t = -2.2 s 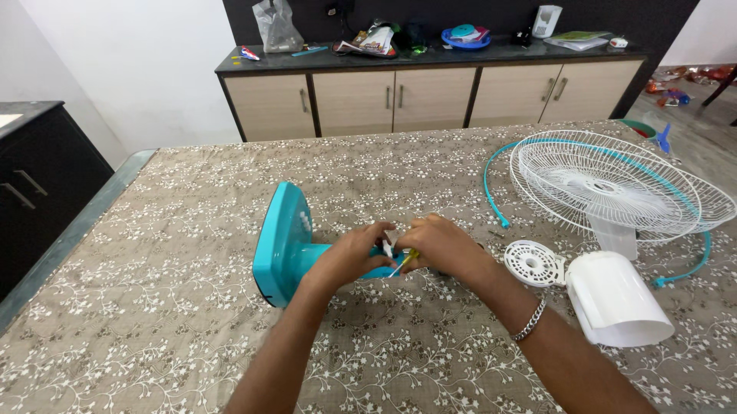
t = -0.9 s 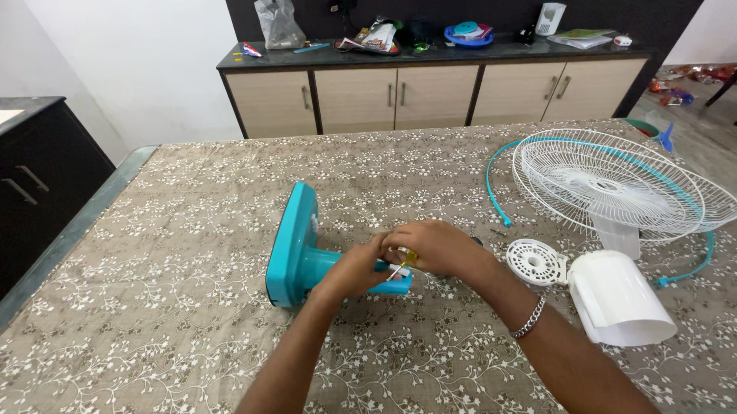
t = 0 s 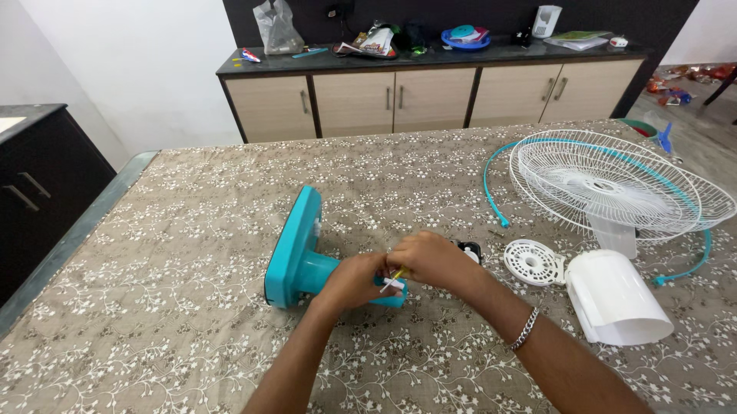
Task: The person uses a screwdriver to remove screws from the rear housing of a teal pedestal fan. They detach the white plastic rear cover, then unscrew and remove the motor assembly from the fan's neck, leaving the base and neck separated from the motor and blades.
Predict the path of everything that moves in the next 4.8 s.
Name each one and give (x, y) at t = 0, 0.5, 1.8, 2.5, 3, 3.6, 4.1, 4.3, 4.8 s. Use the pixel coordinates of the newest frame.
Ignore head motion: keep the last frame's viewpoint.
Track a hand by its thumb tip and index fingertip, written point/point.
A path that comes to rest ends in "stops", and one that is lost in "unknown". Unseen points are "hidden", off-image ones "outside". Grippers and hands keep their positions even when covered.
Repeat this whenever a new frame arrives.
yellow screwdriver: (396, 276) (408, 260) (385, 281) (382, 273) (393, 265) (379, 265) (394, 242) (438, 215) (521, 213)
left hand: (397, 293)/(389, 270) (392, 285)/(387, 274) (384, 303)/(378, 259) (363, 280)/(370, 262) (367, 281)/(366, 261) (366, 284)/(365, 264) (366, 283)/(368, 263) (364, 287)/(376, 270) (398, 326)/(397, 319)
right hand: (398, 274)/(393, 268) (393, 269)/(403, 254) (394, 291)/(384, 279) (397, 270)/(382, 264) (383, 273)/(409, 267) (386, 281)/(379, 261) (393, 251)/(388, 236) (428, 226)/(429, 212) (506, 218)/(518, 215)

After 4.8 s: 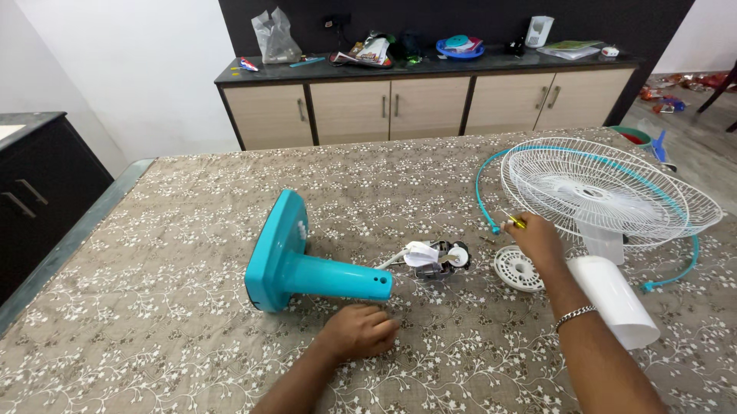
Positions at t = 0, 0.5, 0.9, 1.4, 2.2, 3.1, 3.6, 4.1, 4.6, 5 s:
yellow screwdriver: (515, 221) (511, 228) (471, 231) (452, 232) (418, 235) (406, 239) (399, 241) (416, 241) (430, 214) (407, 209)
fan motor with white bracket: (436, 259) (436, 259) (437, 262) (427, 268) (421, 265) (411, 221) (400, 225) (404, 230) (391, 227) (369, 222)
left hand: (392, 334)/(391, 326) (391, 336)/(386, 326) (381, 324)/(375, 324) (328, 278)/(338, 279) (330, 275)/(336, 279) (346, 266)/(347, 268) (348, 267)/(354, 267) (376, 359)/(381, 341) (253, 204)/(259, 201) (251, 215)/(259, 211)
right hand: (500, 226)/(512, 223) (501, 235)/(512, 234) (451, 251)/(462, 229) (440, 292)/(440, 243) (417, 276)/(424, 244) (409, 245)/(402, 229) (398, 273)/(393, 235) (408, 289)/(417, 240) (410, 233)/(426, 211) (390, 231)/(399, 210)

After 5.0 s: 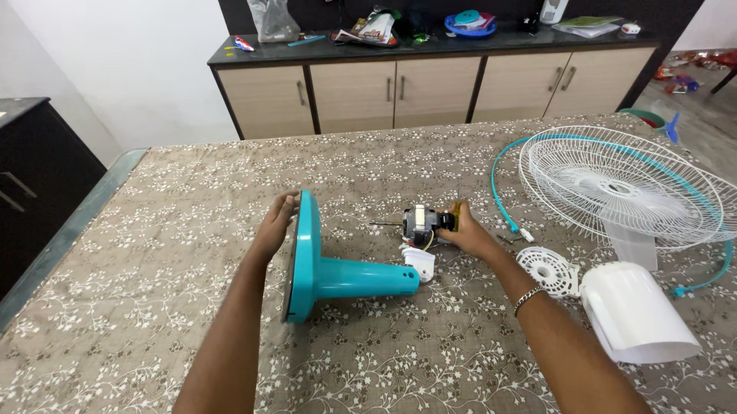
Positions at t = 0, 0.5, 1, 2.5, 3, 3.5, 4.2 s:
teal fan base with neck: (319, 269) (319, 284) (342, 277) (375, 257) (402, 274) (406, 294) (419, 289)
yellow screwdriver: (456, 208) (453, 208) (459, 182) (439, 231) (469, 273) (475, 287) (492, 277)
fan motor with white bracket: (423, 229) (413, 224) (417, 199) (336, 209) (336, 209) (350, 224) (355, 226)
left hand: (290, 200)/(297, 194) (277, 208)/(296, 222) (279, 223)/(294, 243) (327, 233)/(327, 252) (332, 226)/(323, 196) (349, 242)/(335, 206) (367, 241)/(337, 214)
right hand: (434, 230)/(447, 208) (425, 226)/(444, 207) (434, 197)/(450, 179) (411, 264)/(427, 231) (444, 277)/(454, 265) (452, 291)/(461, 277) (466, 284)/(480, 280)

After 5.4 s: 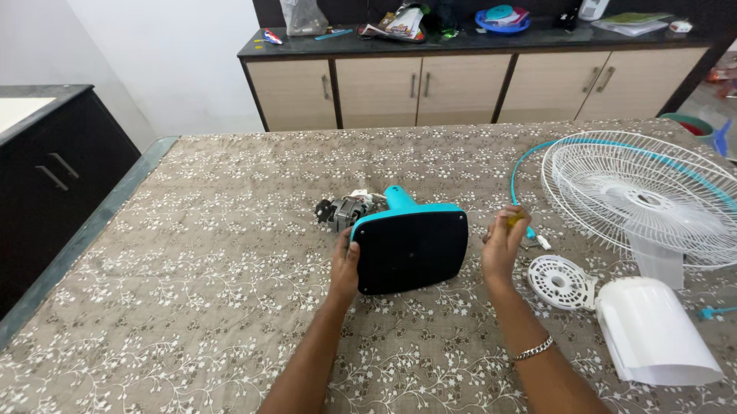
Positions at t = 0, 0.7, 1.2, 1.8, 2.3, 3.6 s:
yellow screwdriver: (515, 217) (400, 256) (394, 268) (389, 268) (386, 266) (377, 260)
left hand: (352, 242)/(356, 229) (361, 255)/(363, 238) (365, 259)/(347, 230) (365, 256)/(355, 231) stops
right hand: (502, 213)/(506, 206) (397, 265)/(400, 247) (392, 274)/(392, 254) (386, 270)/(386, 255) (381, 269)/(383, 256) (374, 269)/(394, 268)

